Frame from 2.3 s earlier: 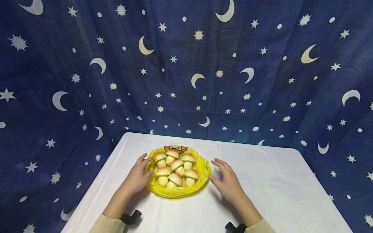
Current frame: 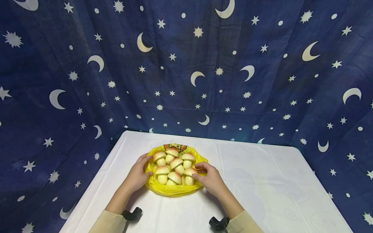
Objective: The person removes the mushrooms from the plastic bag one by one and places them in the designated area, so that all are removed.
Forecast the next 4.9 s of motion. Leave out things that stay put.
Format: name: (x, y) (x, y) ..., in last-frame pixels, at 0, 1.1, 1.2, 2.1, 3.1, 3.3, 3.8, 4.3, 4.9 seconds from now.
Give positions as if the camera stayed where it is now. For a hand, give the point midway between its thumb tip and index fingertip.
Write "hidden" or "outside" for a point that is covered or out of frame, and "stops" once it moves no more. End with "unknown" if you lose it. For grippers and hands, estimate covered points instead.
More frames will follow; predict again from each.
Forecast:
cream mushroom with reddish cap: (190, 176) (189, 176) (189, 176) (190, 175) (198, 171) (200, 170) (206, 168) (212, 167) (218, 167)
right hand: (194, 172) (193, 172) (193, 172) (193, 171) (200, 167) (203, 165) (209, 164) (215, 163) (220, 163)

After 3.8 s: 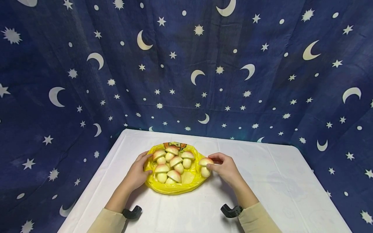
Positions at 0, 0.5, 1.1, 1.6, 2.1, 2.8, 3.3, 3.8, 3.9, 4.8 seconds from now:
cream mushroom with reddish cap: (206, 167) (212, 165) (218, 165) (220, 166) (221, 163) (221, 161) stops
right hand: (209, 162) (215, 162) (220, 162) (222, 162) (223, 160) (224, 156) (224, 156) (225, 155) (226, 155) (233, 152)

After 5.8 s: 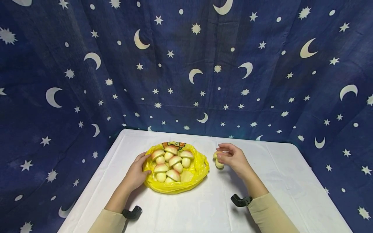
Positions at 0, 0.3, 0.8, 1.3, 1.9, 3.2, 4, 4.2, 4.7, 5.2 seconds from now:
right hand: (219, 151) (213, 153) (206, 155) (200, 156) (195, 154) (190, 153) stops

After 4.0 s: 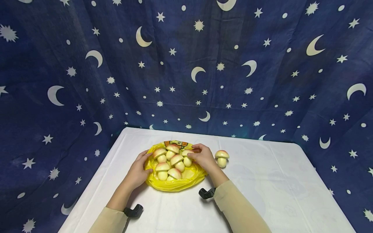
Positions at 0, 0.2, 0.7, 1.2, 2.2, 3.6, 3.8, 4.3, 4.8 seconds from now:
cream mushroom with reddish cap: (188, 158) (188, 158) (188, 158) (188, 157) (197, 158) (215, 160) (219, 162) (226, 164) (235, 165)
right hand: (190, 152) (190, 152) (190, 153) (191, 152) (199, 153) (217, 156) (220, 156) (229, 159) (237, 161)

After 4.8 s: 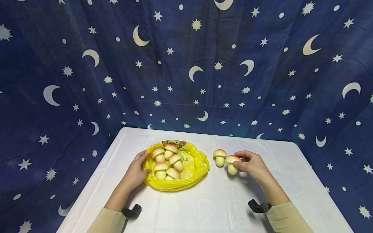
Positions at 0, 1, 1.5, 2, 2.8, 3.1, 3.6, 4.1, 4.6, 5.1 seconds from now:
right hand: (235, 160) (239, 157) (238, 155) (238, 155) (238, 154) (241, 154) (245, 153) (246, 151) (241, 150) (232, 151)

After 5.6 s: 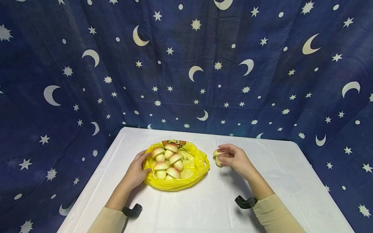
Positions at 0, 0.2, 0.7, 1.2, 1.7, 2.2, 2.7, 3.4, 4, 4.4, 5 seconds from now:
right hand: (220, 153) (215, 155) (203, 157) (194, 158) (189, 157) (184, 156) (181, 156) (178, 157) (178, 157) (180, 157) (185, 157)

